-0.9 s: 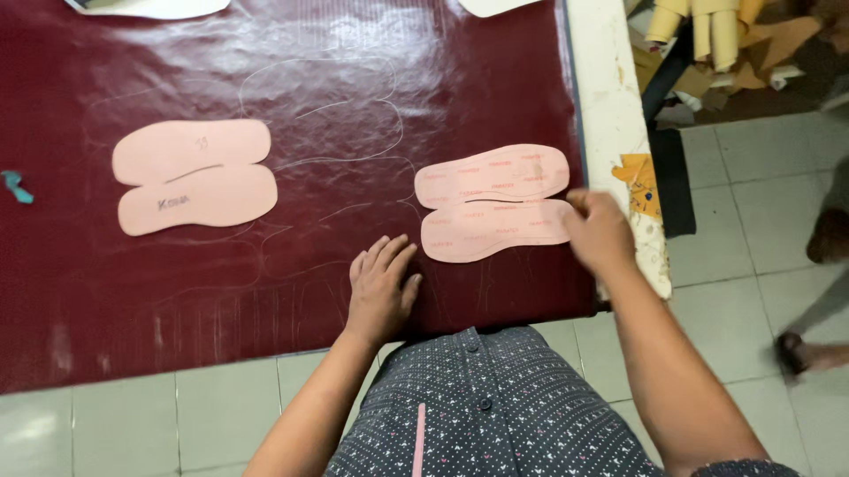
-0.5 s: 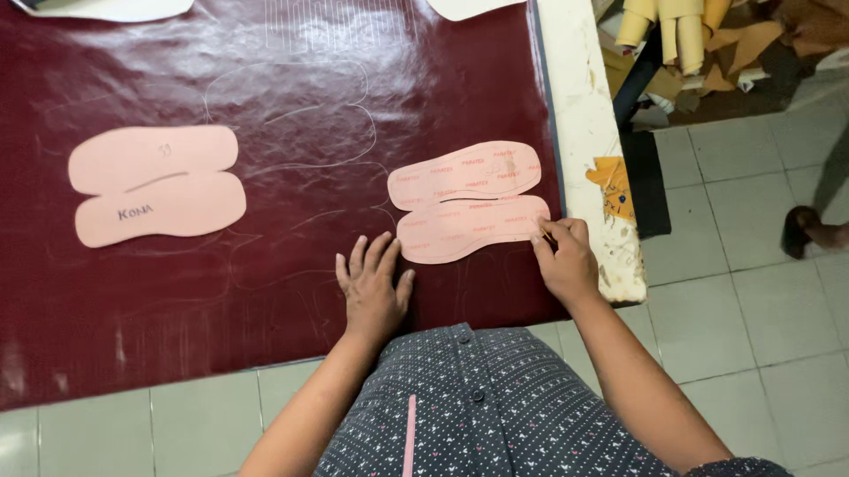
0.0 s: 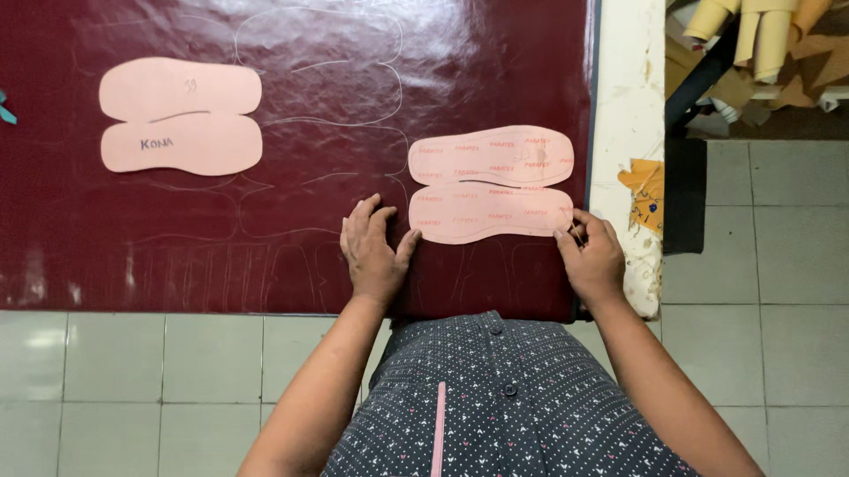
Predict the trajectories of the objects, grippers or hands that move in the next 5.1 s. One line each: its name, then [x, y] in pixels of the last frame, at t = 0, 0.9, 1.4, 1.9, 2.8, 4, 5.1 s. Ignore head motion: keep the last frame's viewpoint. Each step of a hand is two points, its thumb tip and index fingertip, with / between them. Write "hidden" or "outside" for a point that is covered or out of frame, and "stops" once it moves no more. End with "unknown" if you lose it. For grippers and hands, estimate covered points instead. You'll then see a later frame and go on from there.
pink double insole template: [491, 184] [457, 140] [501, 185] [492, 182] stops
thin marking pen: [577, 233] [517, 245] [590, 217] [587, 218] [578, 234] [575, 238] [569, 235]
left hand: [421, 228]/[394, 202] [476, 231]/[481, 231] [423, 225]/[412, 191] [419, 220]/[415, 192] [416, 216]/[410, 195] [416, 219]/[399, 192] [422, 223]/[408, 193]
right hand: [557, 230]/[573, 209] [509, 250]/[509, 244] [565, 217]/[578, 193] [564, 221]/[579, 197] [565, 231]/[570, 206] [562, 239]/[572, 220] [555, 232]/[569, 211]

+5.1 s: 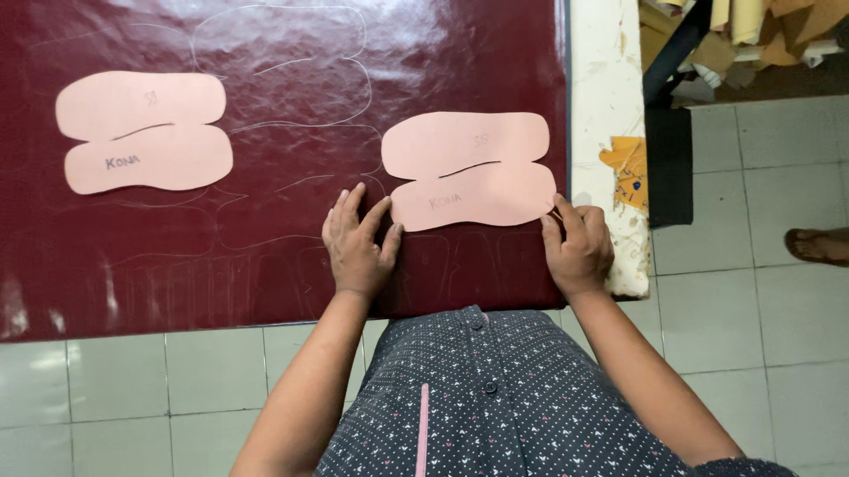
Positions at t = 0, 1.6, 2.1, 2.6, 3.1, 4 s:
left hand: [405, 219]/[389, 189] [401, 222]/[377, 191] [384, 224]/[368, 194] unknown
right hand: [542, 216]/[554, 194] [539, 223]/[553, 201] [530, 221]/[538, 201] [548, 217]/[558, 202] [552, 229]/[559, 212] [593, 218]/[603, 205]

